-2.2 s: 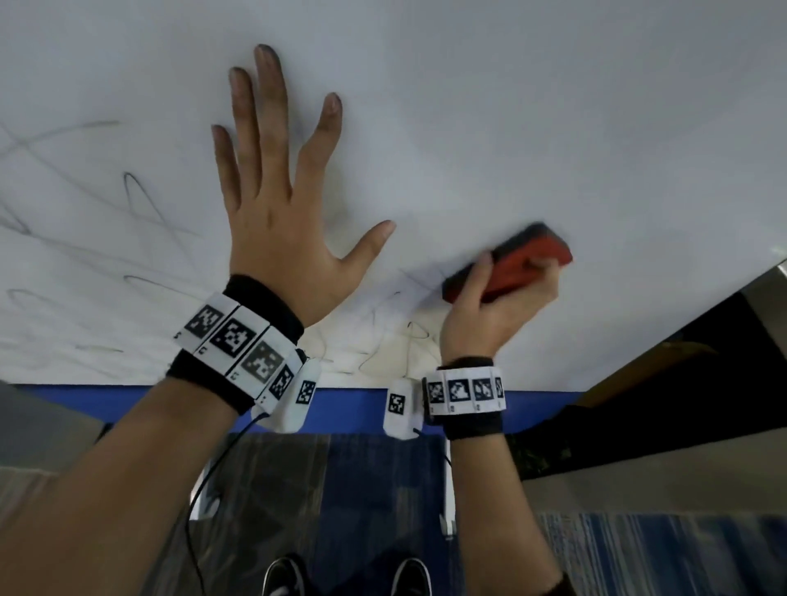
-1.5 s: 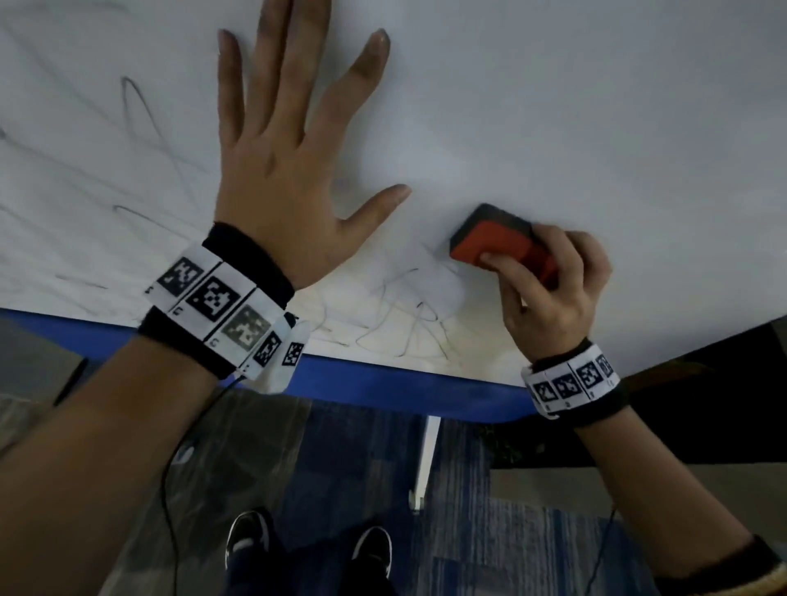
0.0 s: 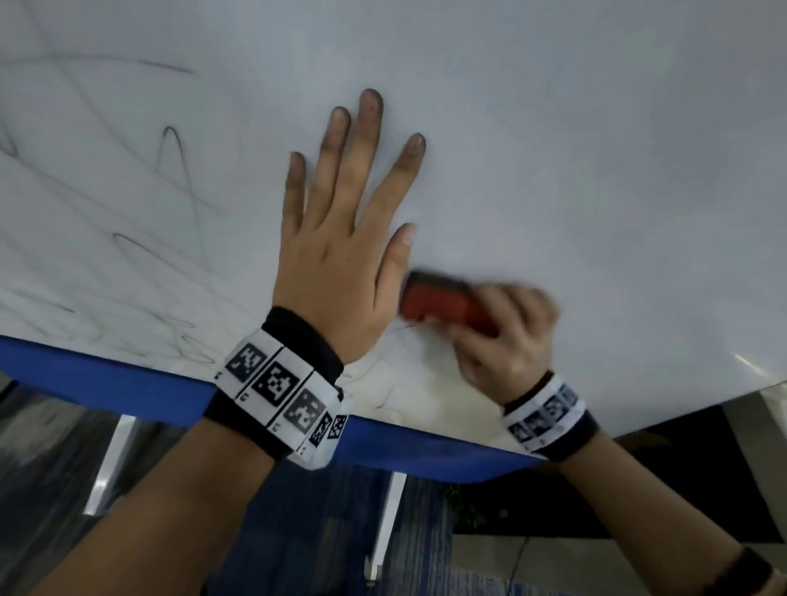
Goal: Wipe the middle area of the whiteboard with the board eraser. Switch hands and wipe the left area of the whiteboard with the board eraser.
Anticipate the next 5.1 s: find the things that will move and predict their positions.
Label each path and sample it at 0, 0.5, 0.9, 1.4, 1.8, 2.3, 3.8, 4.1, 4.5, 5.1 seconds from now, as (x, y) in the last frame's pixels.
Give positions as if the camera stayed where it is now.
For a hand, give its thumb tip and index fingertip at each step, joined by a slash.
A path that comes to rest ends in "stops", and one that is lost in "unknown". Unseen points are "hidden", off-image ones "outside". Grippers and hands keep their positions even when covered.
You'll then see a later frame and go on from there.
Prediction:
red board eraser: (455, 305) (430, 349) (389, 388) (363, 406) (414, 274) (317, 339) (233, 290) outside outside hidden
left hand: (399, 220)/(401, 138) (400, 237)/(389, 156) (365, 239)/(384, 165) (361, 244)/(389, 171) (307, 242)/(380, 148) (233, 257)/(329, 152) (260, 340)/(228, 275) outside outside unknown
right hand: (454, 316)/(435, 316) (437, 352)/(415, 356) (396, 391)/(384, 394) (362, 413)/(349, 405) (422, 284)/(392, 278) (328, 341)/(311, 346) (268, 285)/(245, 280) outside unknown

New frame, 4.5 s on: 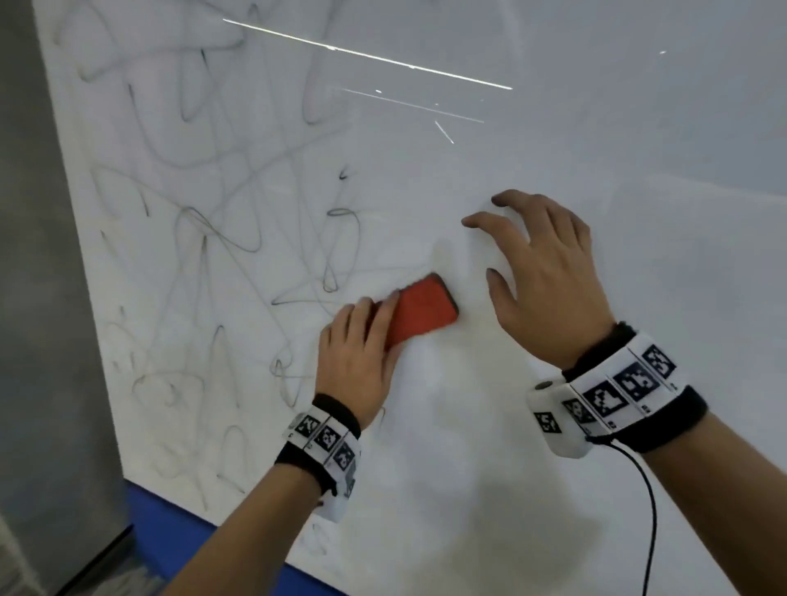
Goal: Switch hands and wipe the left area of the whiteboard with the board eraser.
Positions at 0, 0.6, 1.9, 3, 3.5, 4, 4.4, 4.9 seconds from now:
red board eraser: (409, 315) outside outside (208, 31) (203, 26) (155, 62) (70, 52) (122, 76)
left hand: (397, 334)/(383, 292) (301, 2)/outside (165, 31)/(118, 12) (209, 70)/(180, 34) (196, 60)/(165, 23) (167, 98)/(130, 62) (93, 75)/(55, 62) (138, 103)/(103, 81)
right hand: (503, 277)/(478, 224) (498, 1)/outside (330, 46)/outside outside (240, 14)/outside (229, 24)/outside stops

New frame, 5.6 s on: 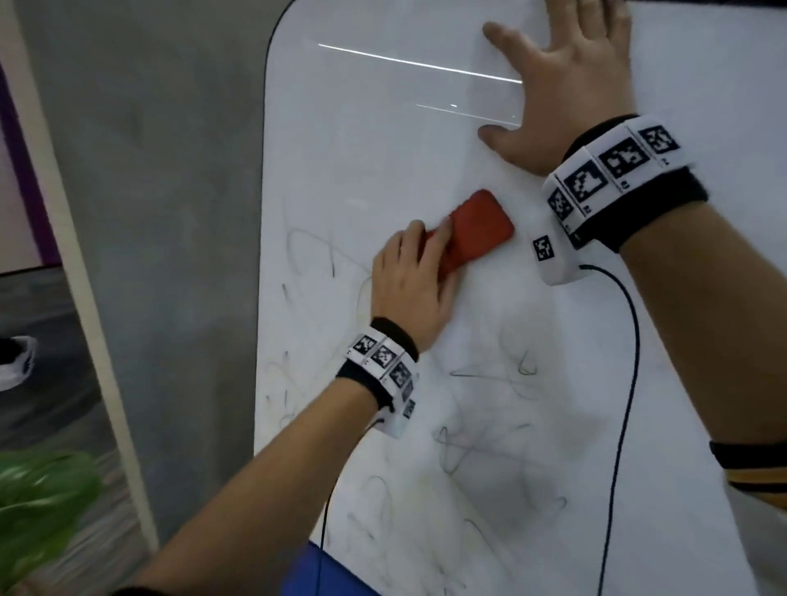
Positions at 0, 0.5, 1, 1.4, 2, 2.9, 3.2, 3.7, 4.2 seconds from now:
red board eraser: (466, 236) (499, 311) (520, 274) (549, 400) (572, 438) (354, 238) (298, 213) (277, 251) (275, 290)
left hand: (457, 268)/(441, 227) (492, 339)/(474, 303) (513, 301)/(492, 263) (543, 420)/(525, 386) (569, 462)/(559, 426) (370, 251)/(336, 239) (312, 230)/(280, 217) (295, 265)/(267, 257) (294, 294)/(268, 293)
right hand: (485, 126)/(506, 22) (559, 226)/(582, 143) (611, 297)/(645, 215) (624, 319)/(631, 236) (643, 301)/(651, 224) (479, 302)/(479, 230) (470, 307)/(455, 240) (457, 308)/(448, 240) (460, 312)/(451, 244)

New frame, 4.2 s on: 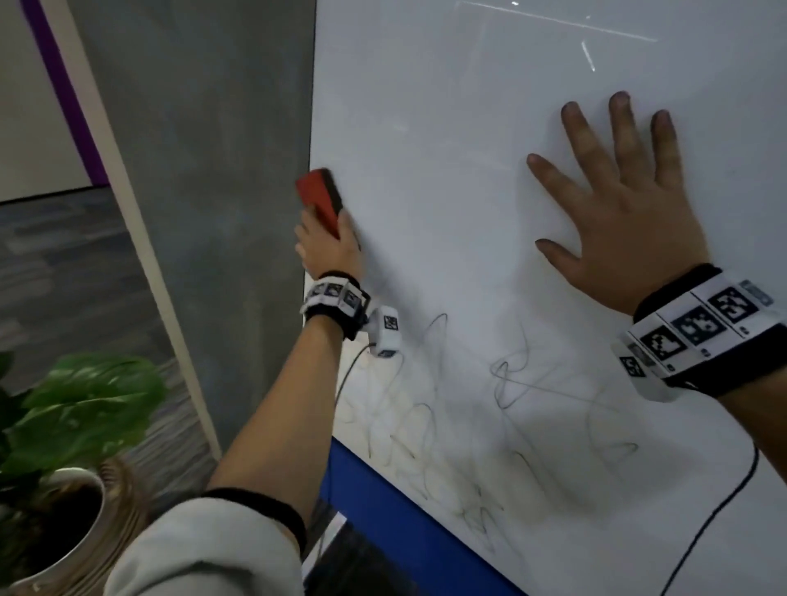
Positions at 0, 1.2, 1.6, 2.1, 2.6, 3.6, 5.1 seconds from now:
red board eraser: (325, 206) (408, 293) (398, 287) (445, 273) (499, 325) (605, 465) (482, 442)
left hand: (346, 211)/(316, 211) (428, 304)/(401, 297) (420, 296)/(388, 290) (468, 285)/(428, 274) (530, 341)/(485, 325) (640, 491)/(588, 459) (498, 447)/(470, 444)
right hand: (546, 235)/(549, 147) (577, 287)/(568, 216) (669, 338)/(669, 269) (727, 409)/(739, 329) (767, 433)/(764, 360) (763, 449)/(707, 378) (681, 495)/(643, 443)

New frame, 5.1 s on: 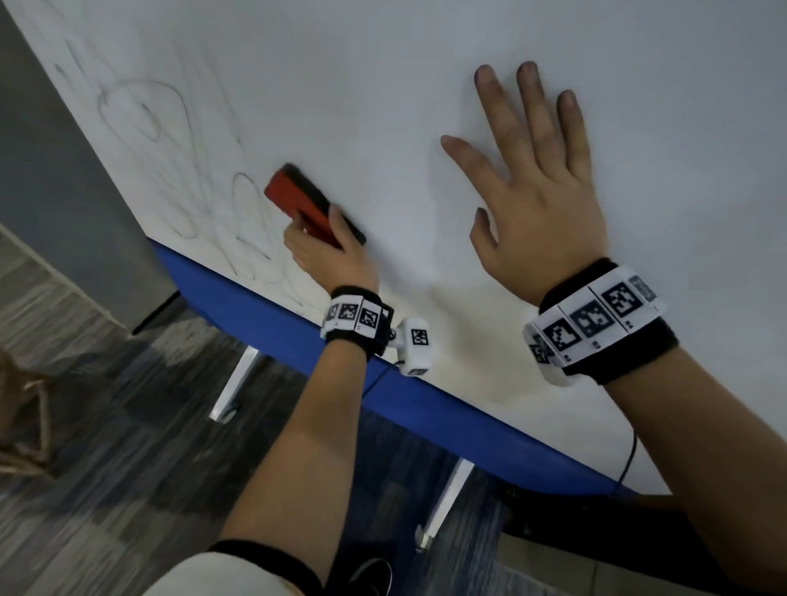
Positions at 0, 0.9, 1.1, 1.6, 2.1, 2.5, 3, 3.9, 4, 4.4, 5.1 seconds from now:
red board eraser: (315, 209) (352, 315) (385, 281) (418, 355) (340, 303) (357, 316) (336, 341) (229, 187) (191, 69) (193, 162) (120, 109)
left hand: (329, 208)/(307, 217) (354, 307)/(342, 319) (403, 288)/(379, 286) (415, 343)/(407, 360) (345, 298)/(334, 310) (351, 302)/(344, 320) (321, 327)/(313, 350) (226, 168)/(217, 191) (199, 55)/(179, 75) (192, 149)/(183, 170) (116, 93)/(97, 111)
right hand: (505, 197)/(461, 129) (483, 264)/(443, 223) (465, 278)/(427, 246) (469, 282)/(419, 255) (469, 287)/(422, 262) (414, 263)/(377, 241) (375, 201)/(329, 177) (367, 178)/(319, 143) (351, 121)/(297, 68) (298, 47)/outside (225, 37)/outside

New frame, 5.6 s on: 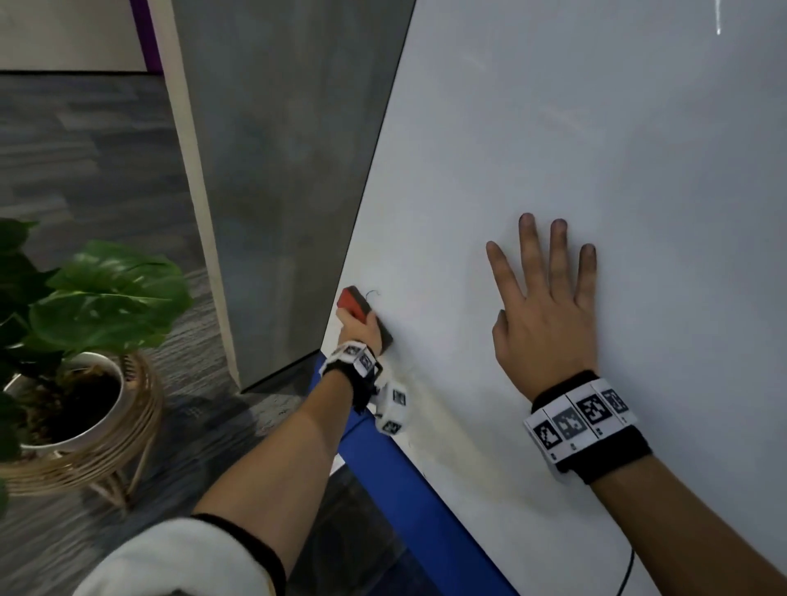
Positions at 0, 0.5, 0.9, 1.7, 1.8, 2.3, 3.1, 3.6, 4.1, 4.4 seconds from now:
red board eraser: (364, 318) (367, 285) (408, 299) (352, 337) (358, 390) (393, 346) (400, 456) (430, 489) (424, 476) (433, 564)
left hand: (371, 311)/(346, 309) (377, 287)/(359, 285) (419, 308)/(399, 294) (358, 334)/(342, 333) (359, 383)/(342, 388) (402, 351)/(379, 343) (401, 445)/(390, 453) (428, 473)/(414, 483) (429, 469)/(410, 470) (450, 568)/(422, 558)
right hand: (518, 310)/(504, 238) (511, 302)/(497, 242) (476, 317)/(453, 266) (482, 358)/(454, 310) (483, 361)/(456, 314) (478, 364)/(453, 318) (492, 403)/(464, 361) (487, 409)/(463, 370) (532, 478)/(505, 436) (565, 594)/(536, 535)

